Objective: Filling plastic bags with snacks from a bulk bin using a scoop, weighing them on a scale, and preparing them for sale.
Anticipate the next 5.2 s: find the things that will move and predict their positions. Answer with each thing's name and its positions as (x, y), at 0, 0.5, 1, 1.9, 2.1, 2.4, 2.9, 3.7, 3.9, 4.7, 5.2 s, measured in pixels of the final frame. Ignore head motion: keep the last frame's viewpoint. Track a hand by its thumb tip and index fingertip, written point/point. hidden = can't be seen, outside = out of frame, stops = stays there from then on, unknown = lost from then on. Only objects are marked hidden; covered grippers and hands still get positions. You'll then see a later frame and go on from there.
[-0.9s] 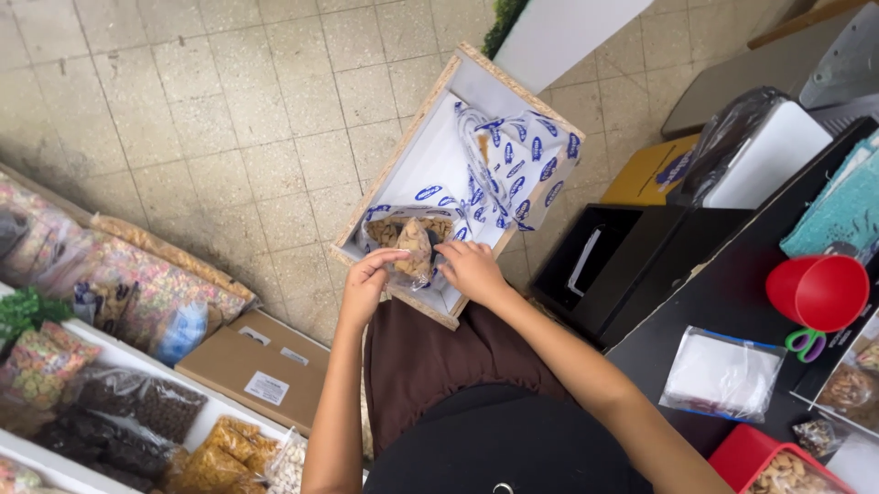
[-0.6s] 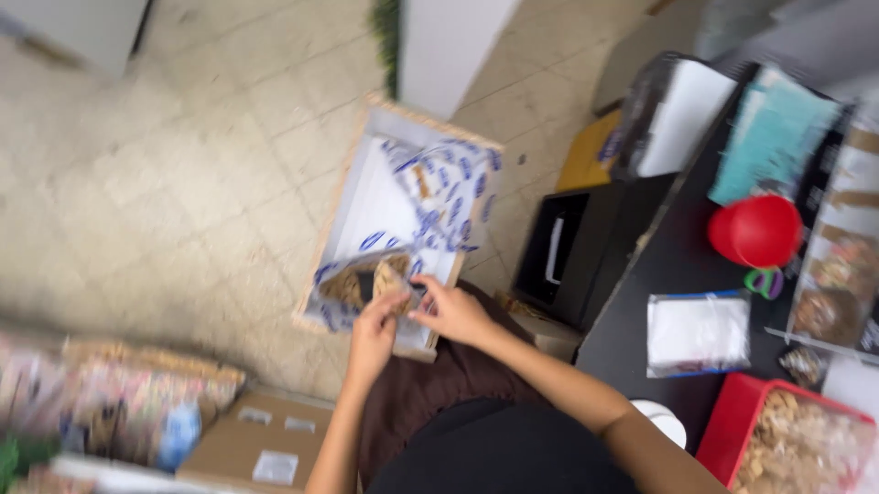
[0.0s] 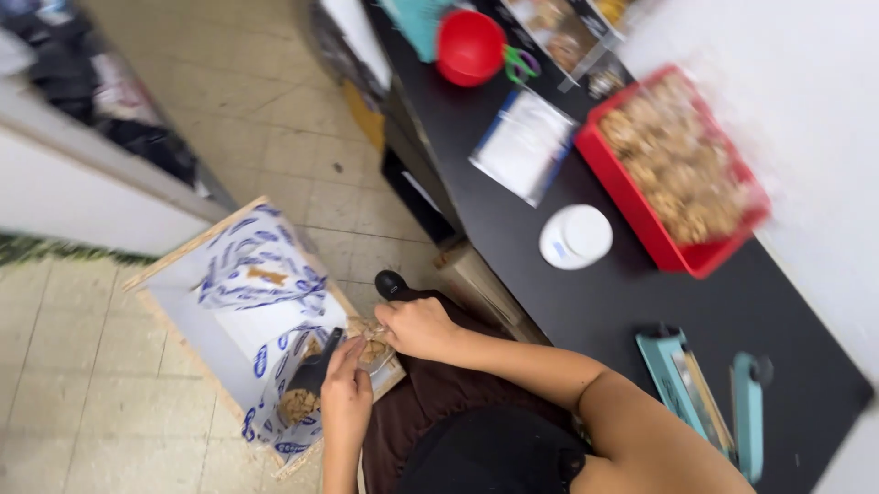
small clear bag of snacks: (369, 344) (455, 313) (518, 304) (621, 248) (620, 236) (607, 231) (610, 231) (606, 222) (606, 222) (471, 299) (368, 416)
left hand: (356, 372)/(366, 341) (458, 328)/(469, 294) (519, 304)/(522, 282) (624, 223)/(626, 228) (620, 209)/(622, 214) (615, 208)/(613, 212) (622, 206)/(630, 206) (602, 203)/(614, 190) (579, 210)/(589, 196) (465, 283)/(452, 282) (358, 431)/(358, 430)
right hand: (391, 328)/(389, 320) (500, 323)/(491, 328) (565, 309)/(557, 316) (683, 260)/(684, 262) (674, 248)/(676, 248) (657, 245)/(659, 246) (653, 243)/(682, 223) (614, 244)/(648, 206) (631, 222)/(643, 203) (479, 298)/(482, 293) (361, 442)/(373, 431)

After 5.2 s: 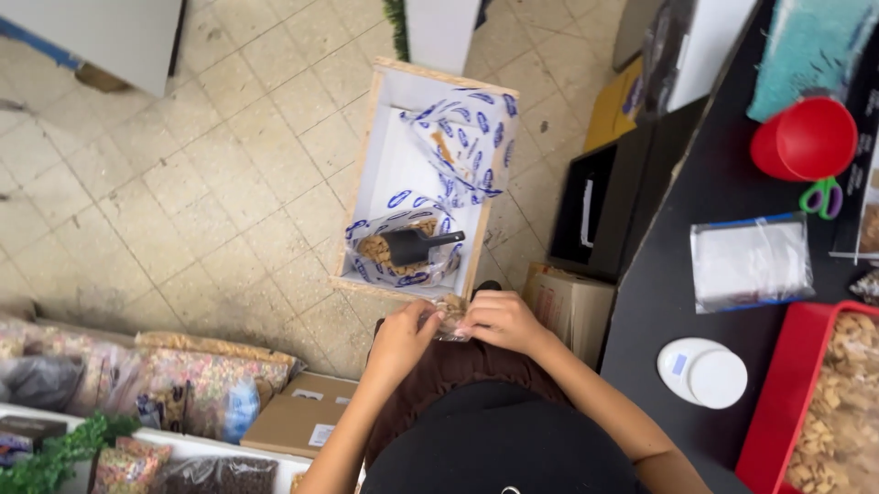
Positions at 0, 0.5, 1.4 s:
small clear bag of snacks: (449, 316) (433, 318) (408, 335)
left hand: (442, 317)/(438, 316) (410, 331)/(411, 322) (388, 332)/(398, 328)
right hand: (455, 328)/(466, 330) (433, 325)/(445, 322) (430, 248)/(426, 238)

